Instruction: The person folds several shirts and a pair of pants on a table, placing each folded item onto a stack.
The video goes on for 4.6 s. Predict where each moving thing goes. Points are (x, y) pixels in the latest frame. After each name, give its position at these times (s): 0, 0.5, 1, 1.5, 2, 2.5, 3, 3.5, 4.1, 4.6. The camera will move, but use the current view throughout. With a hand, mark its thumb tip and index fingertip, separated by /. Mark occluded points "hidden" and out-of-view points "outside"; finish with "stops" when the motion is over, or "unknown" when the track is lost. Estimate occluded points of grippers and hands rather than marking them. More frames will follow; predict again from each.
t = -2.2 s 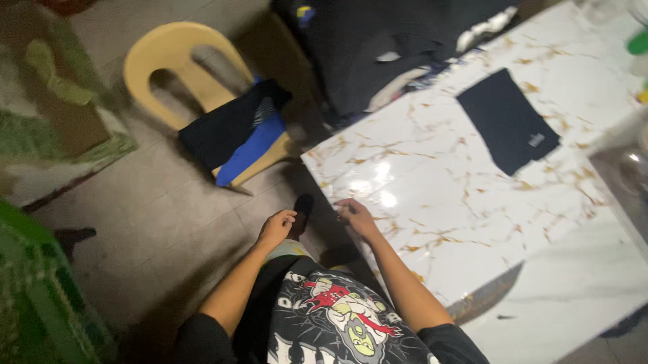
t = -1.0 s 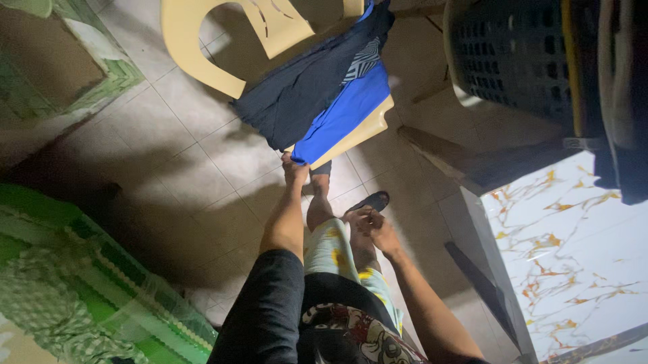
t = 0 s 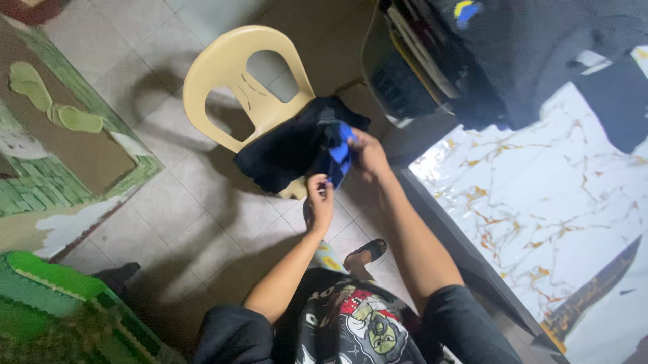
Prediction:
blue sleeveless shirt with comic print: (336, 154) (433, 209) (563, 343) outside outside (599, 290) (559, 253) (557, 259) (628, 259) outside
left hand: (330, 184)/(323, 177) (366, 184)/(339, 150) (476, 293)/(486, 257) (453, 261)/(461, 248) (450, 206)/(449, 207) (492, 149)/(492, 137) (444, 220)/(457, 208) (435, 181)/(439, 177) (581, 127)/(602, 126) (547, 146)/(570, 146)
right hand: (348, 140)/(342, 132) (528, 235)/(502, 213) outside/(618, 325) outside outside outside (486, 311)/(509, 306) (533, 337)/(533, 330) outside outside

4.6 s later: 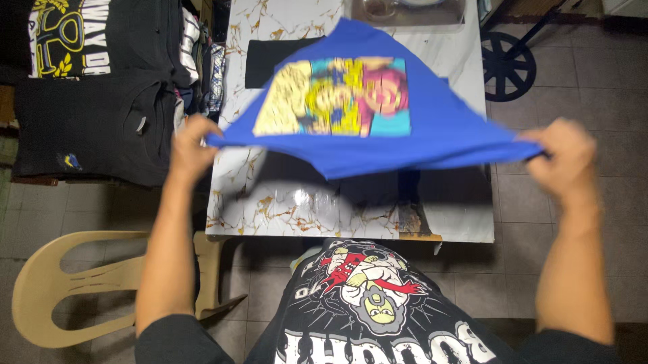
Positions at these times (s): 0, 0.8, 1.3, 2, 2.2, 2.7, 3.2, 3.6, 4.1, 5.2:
blue sleeveless shirt with comic print: (359, 106) (352, 163) (353, 151) (357, 167) (357, 172) (356, 156) (358, 184) (342, 189) (305, 190) (316, 180)
left hand: (218, 142)/(219, 133) (258, 217)/(253, 210) (259, 191)/(254, 190) (274, 135)/(268, 122) (272, 136)/(270, 128) (268, 133)/(269, 132) (278, 187)/(277, 172) (327, 198)/(327, 182) (290, 188)/(290, 181) (316, 177)/(323, 168)
right hand: (526, 144)/(524, 142) (451, 223)/(447, 213) (442, 187)/(446, 185) (433, 136)/(439, 122) (427, 132)/(433, 116) (443, 128)/(445, 124) (449, 191)/(460, 182) (423, 187)/(432, 179) (314, 199)/(314, 184) (345, 185)/(340, 179)

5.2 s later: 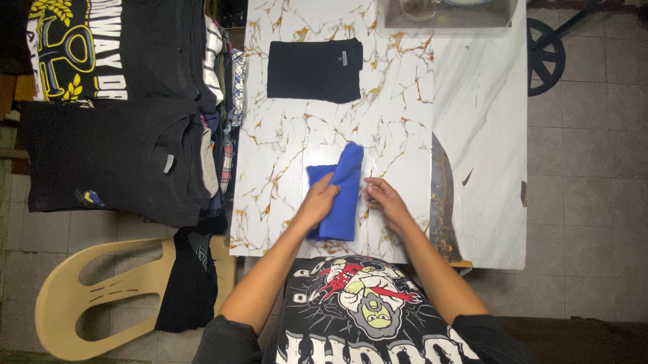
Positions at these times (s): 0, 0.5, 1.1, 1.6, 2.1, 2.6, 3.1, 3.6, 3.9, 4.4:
blue sleeveless shirt with comic print: (339, 194) (335, 103) (312, 55) (320, 65) stops
black long-sleeve shirt with geometric print: (188, 280) (188, 280) (188, 280) (188, 280) (188, 280) (188, 280) (157, 288) (171, 285) (138, 295) (155, 337)
left hand: (338, 187)/(345, 176) (284, 96)/(293, 82) (264, 75)/(254, 60) (291, 190)/(288, 175) (295, 268)/(288, 255) (246, 312)/(245, 304) (207, 278)/(203, 273) (210, 269)/(207, 269) (171, 290)/(173, 293) (148, 328)/(149, 311)
right hand: (366, 192)/(360, 183) (386, 128)/(380, 121) (358, 77)/(370, 64) (322, 179)/(318, 171) (303, 253)/(294, 248) (259, 301)/(254, 293) (234, 289)/(231, 282) (245, 293)/(249, 284) (246, 286)/(239, 282) (234, 317)/(228, 297)

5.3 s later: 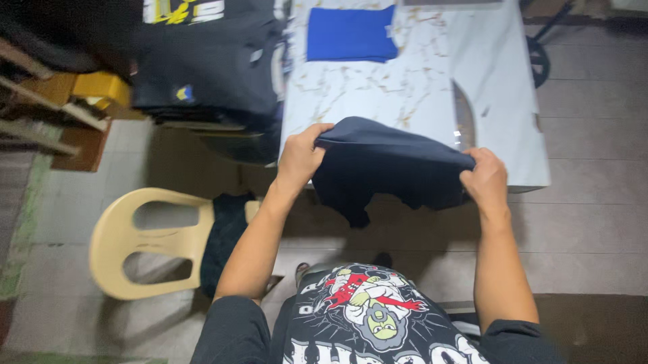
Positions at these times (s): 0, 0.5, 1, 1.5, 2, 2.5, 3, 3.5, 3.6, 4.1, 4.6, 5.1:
black long-sleeve shirt with geometric print: (390, 167) (397, 162) (407, 74) (388, 99) (371, 115) (383, 103) (390, 41) (385, 69) (380, 88) (370, 114) (371, 97) (374, 101)
left hand: (325, 148)/(333, 124) (316, 129)/(324, 105) outside (321, 135)/(312, 124) (335, 192)/(327, 198) (316, 180)/(311, 178) (287, 12)/outside (272, 120)/(263, 108) (279, 137)/(274, 133) (273, 208)/(261, 196) (258, 116)/(259, 111) (291, 118)/(275, 116)
right hand: (470, 172)/(465, 153) (470, 165)/(467, 159) (510, 23)/(502, 5) (448, 142)/(466, 133) (459, 150)/(475, 148) (483, 143)/(486, 126) (528, 8)/outside (498, 113)/(499, 109) (469, 137)/(470, 133) (453, 168)/(452, 160) (466, 153)/(466, 145) (455, 125)/(464, 120)

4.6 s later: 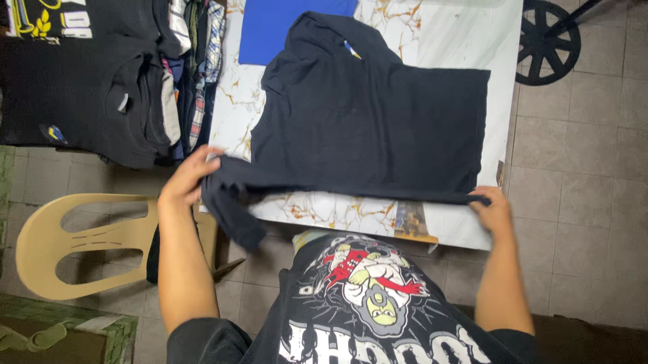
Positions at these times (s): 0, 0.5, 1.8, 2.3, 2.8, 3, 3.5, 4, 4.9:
black long-sleeve shirt with geometric print: (364, 131) (374, 121) (388, 111) (384, 135) (374, 149) (376, 152) (376, 156) (392, 158) (362, 162)
left hand: (217, 164)/(221, 153) (272, 139)/(256, 132) (239, 92)/(233, 89) (251, 162)/(247, 161) (257, 186)/(253, 195) (255, 194)/(243, 202) (277, 144)/(267, 134) (322, 51)/(306, 45) (293, 184)/(305, 182)
right hand: (472, 204)/(474, 194) (468, 163)/(482, 155) (559, 114)/(558, 114) (503, 186)/(503, 187) (486, 209)/(491, 208) (490, 211)/(490, 213) (449, 208)/(466, 194) (389, 191)/(401, 173) (436, 156)/(434, 145)

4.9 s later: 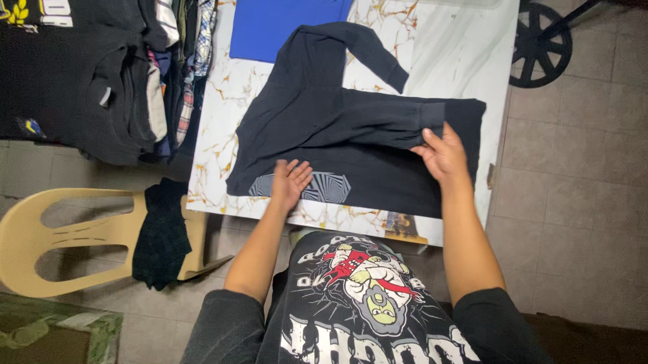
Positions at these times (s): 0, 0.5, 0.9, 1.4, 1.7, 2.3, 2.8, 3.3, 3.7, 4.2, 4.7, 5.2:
black long-sleeve shirt with geometric print: (354, 142) (351, 149) (351, 153) (361, 160) (371, 161) (368, 168) (363, 171) (361, 178) (366, 176) (365, 172) (364, 165) (368, 177)
left hand: (284, 163)/(297, 161) (267, 171)/(276, 164) (247, 183)/(247, 179) (260, 182)/(242, 194) (283, 107)/(275, 95) (285, 78)/(281, 80) (257, 116)/(250, 114) (257, 160)/(258, 162) (330, 116)/(330, 103) (368, 95)/(367, 94) (361, 208)/(359, 203) (355, 230)/(355, 232)
right hand: (429, 134)/(427, 122) (451, 200)/(438, 186) (447, 196)/(450, 190) (478, 189)/(486, 178) (479, 138)/(494, 119) (479, 127)/(483, 123) (494, 168)/(495, 162) (483, 190)/(481, 183) (458, 181)/(463, 164) (399, 145)/(410, 126) (378, 224)/(382, 215) (401, 267)/(396, 254)

